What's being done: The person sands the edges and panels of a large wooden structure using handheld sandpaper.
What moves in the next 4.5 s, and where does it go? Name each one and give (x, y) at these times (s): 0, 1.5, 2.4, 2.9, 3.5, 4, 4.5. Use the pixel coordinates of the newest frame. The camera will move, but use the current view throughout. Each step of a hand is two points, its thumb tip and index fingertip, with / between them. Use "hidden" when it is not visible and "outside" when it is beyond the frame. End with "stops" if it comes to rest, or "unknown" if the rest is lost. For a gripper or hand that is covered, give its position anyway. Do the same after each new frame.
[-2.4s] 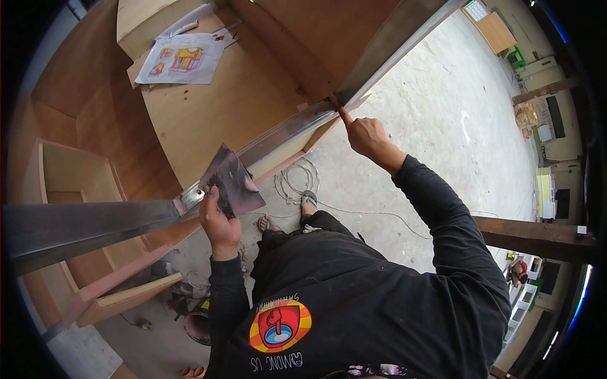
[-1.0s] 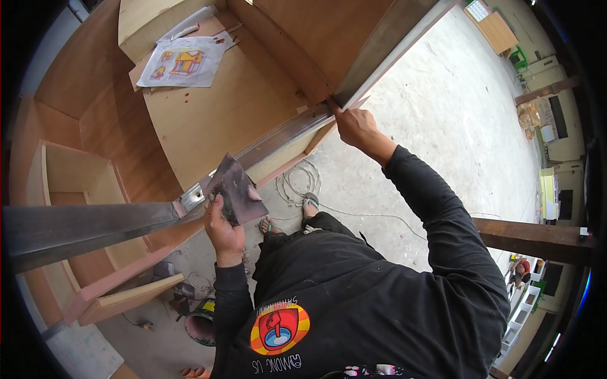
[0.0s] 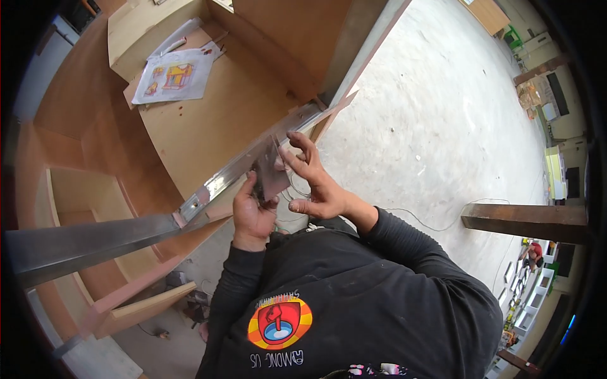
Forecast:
pair of metal scraper blades with pink putty: (271, 171) (204, 183) (203, 222) (208, 231) (217, 238) (220, 243) (224, 248)
left hand: (250, 175)/(260, 164) (199, 198)/(206, 187) (196, 233)/(200, 219) (201, 241)/(205, 229) (208, 248)/(213, 238) (211, 255)/(212, 238) (213, 259)/(218, 245)
right hand: (291, 207)/(281, 152) (290, 186)/(276, 162) (191, 229)/(172, 212) (200, 232)/(177, 205) (210, 245)/(184, 216) (208, 231)/(189, 211) (215, 232)/(194, 211)

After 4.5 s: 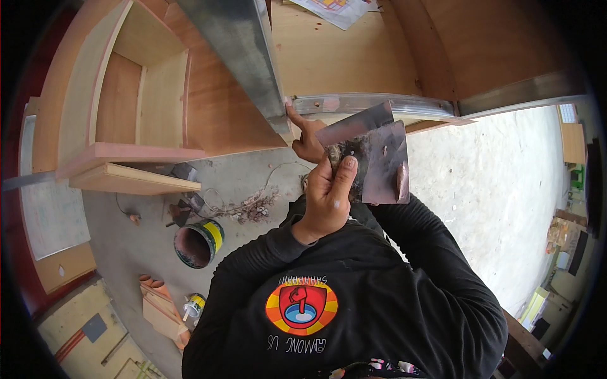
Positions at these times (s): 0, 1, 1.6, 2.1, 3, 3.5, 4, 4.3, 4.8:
pair of metal scraper blades with pink putty: (368, 156) (325, 172) (355, 180) (321, 208) (92, 228) (120, 262) (138, 263) (141, 261) (144, 266)
left hand: (348, 160)/(360, 150) (303, 177)/(312, 162) (338, 182)/(351, 169) (290, 238)/(288, 199) (88, 255)/(78, 223) (123, 291)/(111, 273) (141, 294)/(132, 279) (142, 290)/(131, 276) (146, 291)/(136, 277)
right hand: (300, 143)/(289, 112) (335, 170)/(325, 150) (407, 233)/(393, 191) (413, 250)/(419, 225) (245, 268)/(155, 299) unknown

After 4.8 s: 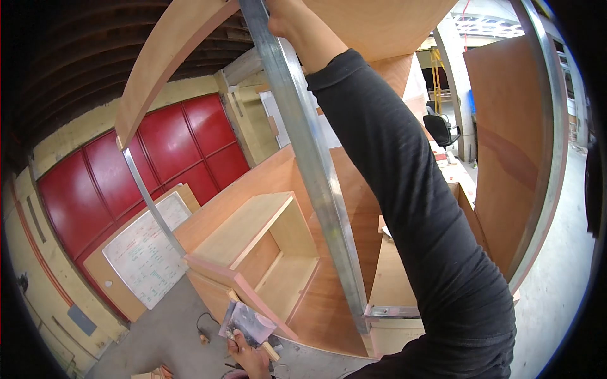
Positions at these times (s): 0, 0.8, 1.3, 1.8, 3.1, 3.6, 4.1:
pair of metal scraper blades with pink putty: (248, 323) (250, 322) (254, 327) (248, 331) (207, 290) (214, 273) (215, 279)
left hand: (235, 331)/(235, 324) (237, 329)/(236, 323) (241, 334)/(241, 328) (236, 340)/(234, 332) (193, 304)/(191, 292) (201, 287)/(198, 274) (200, 290)/(200, 278)
right hand: outside (222, 1)/outside outside outside (260, 241)/(217, 244) (284, 267)/(237, 268) (299, 51)/(267, 35)

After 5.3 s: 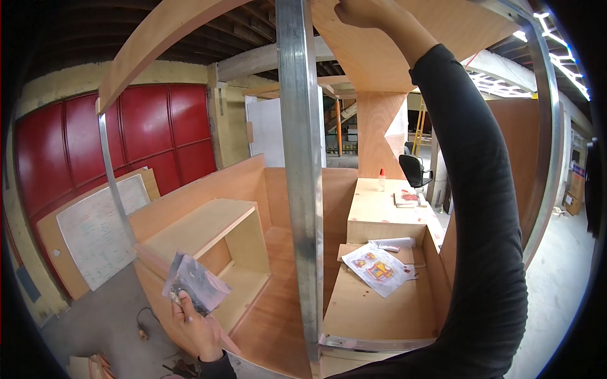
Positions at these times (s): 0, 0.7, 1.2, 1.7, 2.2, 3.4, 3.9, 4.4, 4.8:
pair of metal scraper blades with pink putty: (196, 284) (207, 284) (241, 284) (280, 305) (261, 301) (260, 297) (248, 298) (231, 294) (231, 298)
left hand: (179, 293)/(184, 283) (193, 293)/(194, 282) (215, 284)/(227, 272) (254, 298)/(276, 292) (235, 301)/(254, 291) (237, 298)/(253, 289) (226, 304)/(238, 293) (207, 294)/(218, 285) (208, 299)/(218, 291)
right hand: outside (349, 10)/outside (280, 319)/(262, 268) (273, 341)/(283, 297) (263, 337)/(272, 312) (273, 330)/(284, 300) (264, 323)/(277, 308) (276, 261)/(263, 206) outside

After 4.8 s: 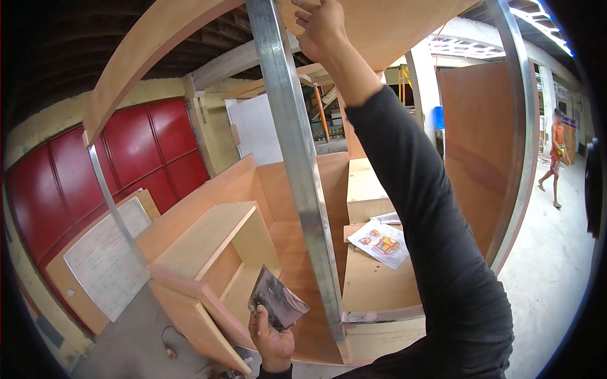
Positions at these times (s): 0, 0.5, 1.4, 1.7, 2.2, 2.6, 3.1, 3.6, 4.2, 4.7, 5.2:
pair of metal scraper blades with pink putty: (277, 300) (260, 316) (259, 322) (260, 323) (318, 301) (407, 280) (456, 235) (461, 222) (440, 207) (446, 217) (448, 219)
left hand: (258, 307)/(262, 297) (242, 325)/(244, 317) (239, 328)/(242, 319) (242, 329)/(246, 319) (294, 303)/(307, 290) (389, 279)/(401, 267) (443, 239)/(447, 232) (449, 223)/(453, 219) (425, 205)/(432, 203) (432, 215)/(439, 213) (433, 218)/(441, 218)
right hand: outside/(292, 0) outside outside outside (331, 335)/(317, 290) (419, 304)/(426, 275) (490, 262)/(484, 230) (485, 247)/(481, 224) (522, 63)/(502, 46) (497, 8)/(503, 6) outside

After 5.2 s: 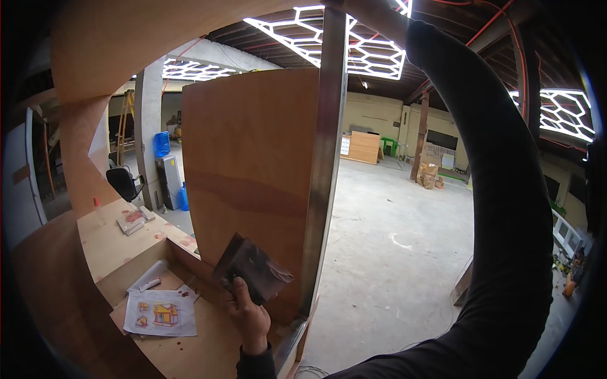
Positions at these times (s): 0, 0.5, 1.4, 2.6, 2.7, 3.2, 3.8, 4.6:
pair of metal scraper blades with pink putty: (252, 270) (259, 270) (251, 275) (258, 283) (259, 288) (310, 306) (372, 317) outside
left hand: (234, 279)/(240, 272) (242, 278)/(248, 270) (234, 283)/(241, 276) (240, 288)/(245, 281) (237, 292)/(243, 285) (291, 310)/(299, 297) (366, 326)/(360, 311) outside
right hand: (351, 10)/(345, 6) (378, 12)/(372, 3) (361, 24)/(353, 8) (413, 37)/(408, 29) (396, 72)/(396, 66) (335, 335)/(316, 290) (395, 328)/(388, 307) outside

